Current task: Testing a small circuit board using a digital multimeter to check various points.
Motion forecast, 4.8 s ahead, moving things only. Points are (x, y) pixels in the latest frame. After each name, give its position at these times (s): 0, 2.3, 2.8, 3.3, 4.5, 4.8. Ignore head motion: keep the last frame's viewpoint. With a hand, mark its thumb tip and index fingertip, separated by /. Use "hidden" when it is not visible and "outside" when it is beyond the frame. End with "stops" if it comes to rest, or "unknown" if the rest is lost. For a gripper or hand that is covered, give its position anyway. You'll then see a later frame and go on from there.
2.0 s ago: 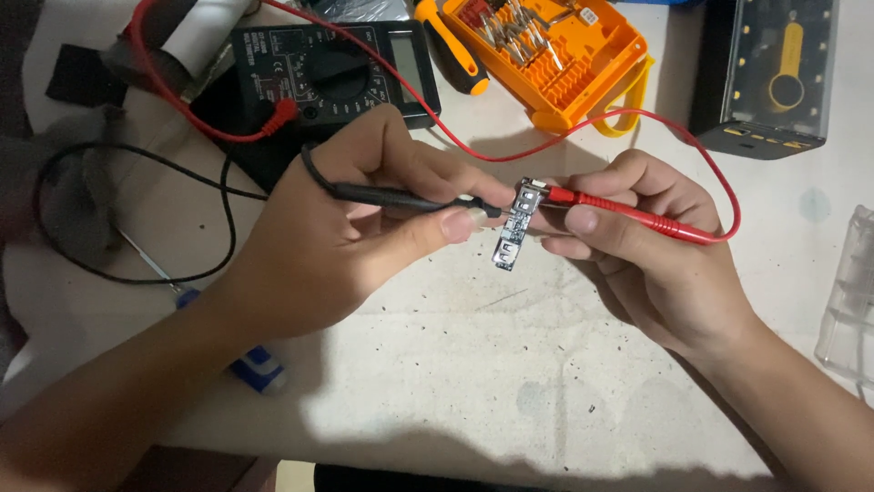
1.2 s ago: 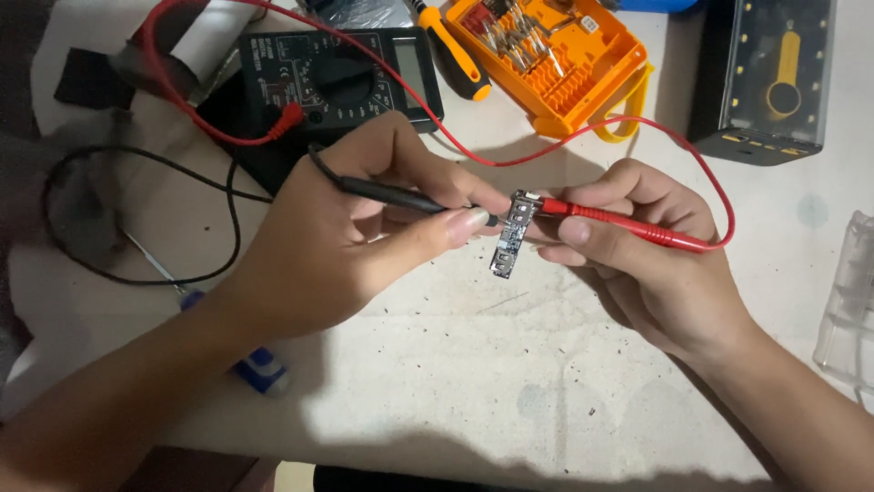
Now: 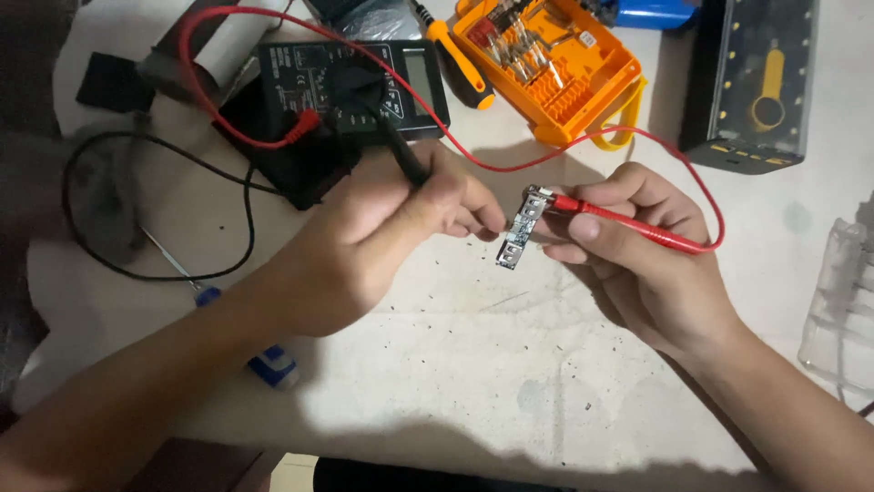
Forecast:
black multimeter probe: (408, 164) (431, 204) (431, 204) (431, 204) (467, 134) (458, 130)
red multimeter probe: (624, 223) (597, 235) (597, 235) (597, 235) (634, 172) (688, 149)
left hand: (459, 181)/(498, 226) (119, 140)/(125, 111) unknown

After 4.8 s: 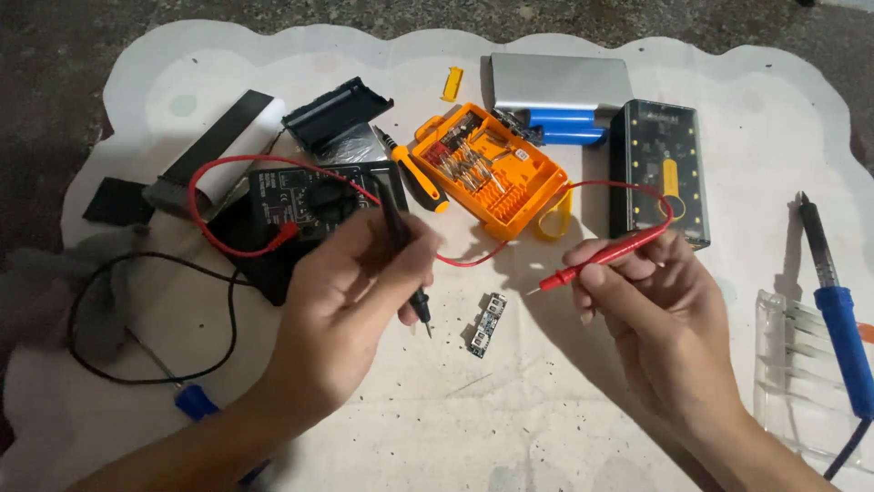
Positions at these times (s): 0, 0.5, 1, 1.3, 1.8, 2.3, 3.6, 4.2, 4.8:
small circuit board: (486, 325) (484, 326) (496, 341) (493, 344) (471, 347) (467, 334) (471, 345) stops
black multimeter probe: (407, 257) (454, 316) (449, 319) (456, 324) (430, 296) (426, 297) (435, 284) stops
red multimeter probe: (598, 260) (566, 279) (568, 276) (567, 274) (563, 290) (554, 304) (544, 329) (543, 344) (542, 348)
left hand: (421, 249)/(429, 258) (479, 361)/(449, 334) (472, 350)/(440, 345) (477, 364)/(449, 344) (460, 322)/(422, 322) (431, 263)/(456, 301) (456, 299)/(457, 289) (450, 298)/(451, 293) (462, 306)/(447, 298)
right hand: (586, 277)/(617, 265) (553, 286)/(534, 281) (550, 287)/(531, 270) (550, 282)/(527, 268) (535, 303)/(521, 292) (526, 317)/(512, 303) (500, 343)/(497, 343) (499, 357)/(489, 347) (498, 363)/(489, 354)

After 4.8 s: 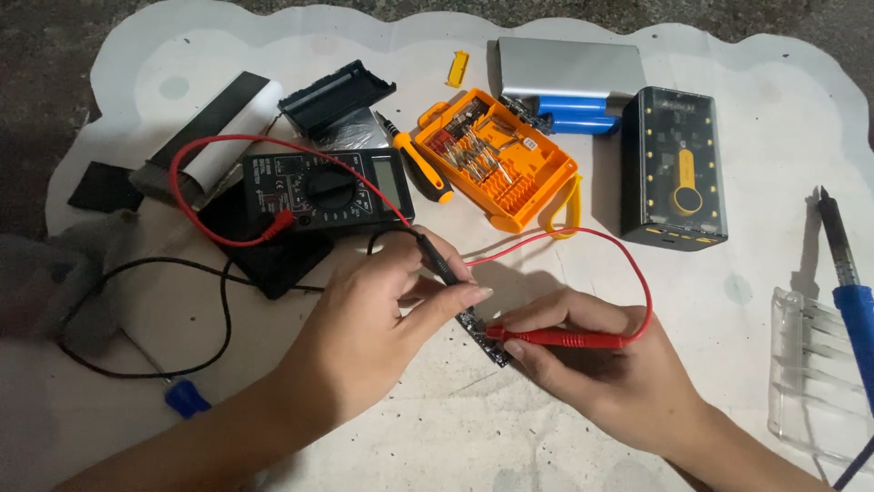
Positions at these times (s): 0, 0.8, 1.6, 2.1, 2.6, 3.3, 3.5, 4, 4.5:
small circuit board: (482, 336) (492, 326) (494, 324) (495, 324) (499, 330) stops
black multimeter probe: (444, 272) (447, 274) (448, 276) (450, 280) (455, 288) stops
red multimeter probe: (557, 338) (586, 309) (591, 309) (588, 314) (585, 318) stops
left hand: (477, 289)/(461, 281) (478, 295)/(459, 284) (479, 298)/(458, 285) (485, 301)/(461, 292) (492, 314)/(439, 316) (491, 314)/(458, 310) stops
right hand: (513, 351)/(503, 342) (540, 316)/(540, 323) (539, 316)/(540, 324) (539, 321)/(537, 324) (534, 328)/(531, 329) (533, 332)/(531, 335) stops

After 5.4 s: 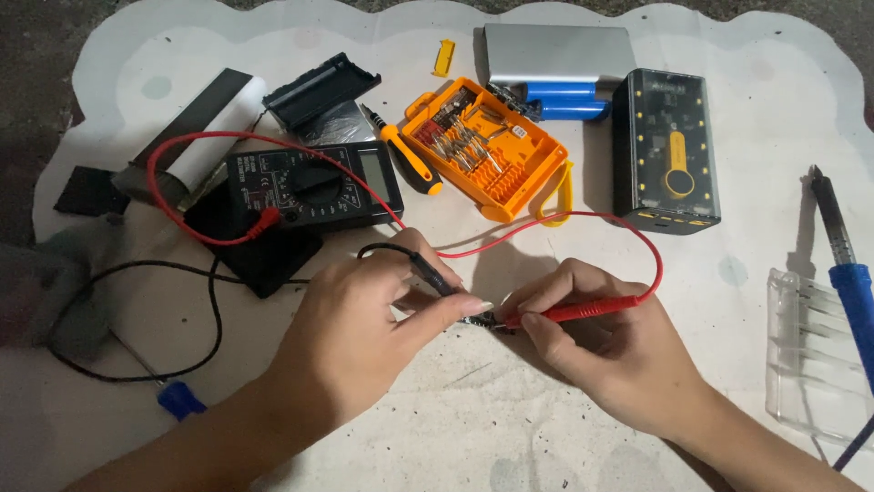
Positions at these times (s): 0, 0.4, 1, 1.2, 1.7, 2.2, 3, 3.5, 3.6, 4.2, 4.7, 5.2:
black multimeter probe: (440, 283) (439, 281) (438, 282) (437, 281) (438, 279) (439, 283) (437, 281) (435, 279) (434, 278) (424, 256) (428, 259) (430, 267)
red multimeter probe: (572, 310) (574, 309) (575, 308) (574, 308) (574, 308) (573, 307) (573, 306) (573, 305) (573, 304) (571, 303) (576, 299) (585, 297)
left hand: (481, 303)/(453, 301) (481, 303)/(450, 305) (480, 302)/(452, 301) (480, 302)/(453, 301) (478, 299)/(446, 300) (482, 303)/(443, 303) (476, 300)/(450, 294) (475, 298)/(446, 296) (475, 298)/(447, 294) (459, 279)/(445, 276) (462, 284)/(441, 277) (466, 289)/(428, 292)
right hand: (526, 319)/(518, 326) (528, 317)/(521, 326) (530, 312)/(519, 322) (528, 313)/(519, 321) (528, 314)/(522, 325) (529, 312)/(520, 316) (529, 309)/(518, 316) (529, 307)/(519, 315) (529, 307)/(518, 314) (527, 309)/(523, 320) (531, 303)/(526, 315) (539, 296)/(535, 312)

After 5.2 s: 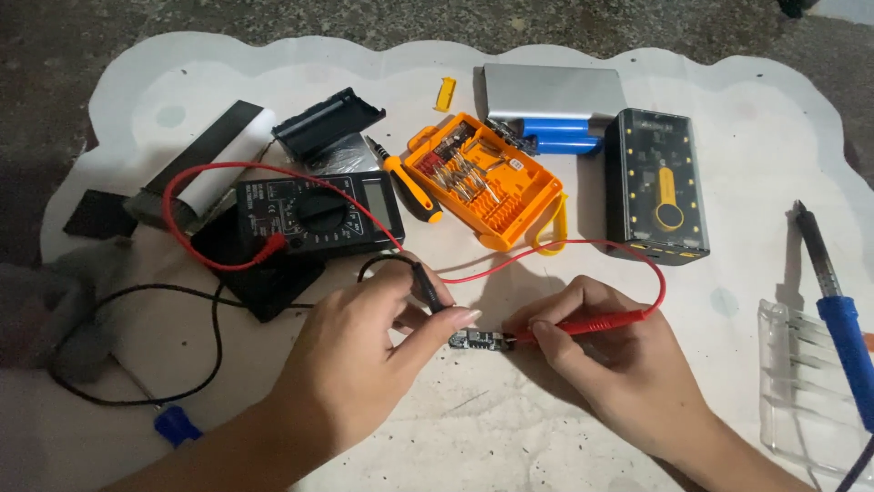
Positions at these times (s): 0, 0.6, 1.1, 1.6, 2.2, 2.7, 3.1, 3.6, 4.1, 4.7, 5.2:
small circuit board: (482, 339) (487, 343) (494, 326) (486, 340) (480, 347) (477, 355) (469, 355) (477, 358) (475, 357) (476, 377) (466, 354)
black multimeter probe: (430, 295) (435, 306) (449, 314) (448, 334) (441, 327) (431, 321) (428, 303) (439, 324) (439, 319) (439, 325) (419, 304)
red multimeter probe: (580, 328) (575, 297) (609, 274) (581, 324) (576, 325) (560, 330) (553, 338) (579, 313) (565, 329) (569, 332) (561, 343)
left hand: (464, 318)/(427, 321) (465, 324)/(435, 324) (454, 324)/(479, 304) (467, 350)/(454, 331) (446, 342)/(463, 324) (466, 368)/(465, 316) (452, 288)/(478, 306) (471, 375)/(432, 345) (457, 376)/(433, 353) (459, 392)/(440, 359) (455, 337)/(403, 332)
right hand: (536, 326)/(532, 341) (542, 306)/(537, 328) (580, 276)/(553, 288) (539, 309)/(529, 327) (539, 319)/(524, 315) (516, 341)/(516, 346) (514, 352)/(504, 351) (545, 312)/(526, 323) (522, 338)/(503, 323) (523, 342)/(508, 326) (515, 360)/(505, 347)

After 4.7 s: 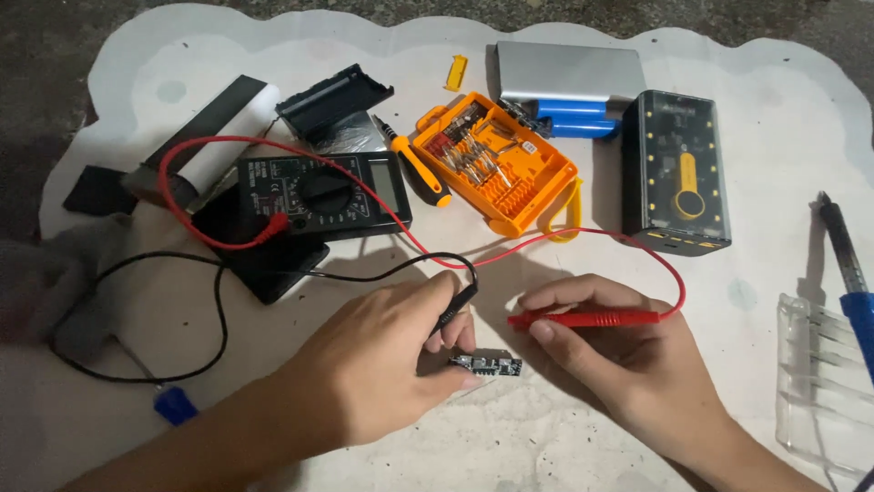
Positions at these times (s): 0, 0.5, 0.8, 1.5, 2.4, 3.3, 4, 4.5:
small circuit board: (488, 365) (477, 341) (469, 339) stops
black multimeter probe: (449, 310) (429, 288) (410, 286) (431, 272) (439, 278) (443, 284) stops
red multimeter probe: (586, 320) (577, 332) (573, 335) (567, 349) (565, 353) (568, 353) (571, 350) (570, 346)
left hand: (469, 380)/(450, 345) (466, 323)/(413, 317) (422, 234)/(440, 304) (462, 285)/(456, 290) (472, 300)/(453, 291) (476, 306)/(455, 295) stops
right hand: (537, 330)/(521, 314) (528, 348)/(518, 335) (524, 350)/(513, 339) (516, 364)/(505, 349) stops

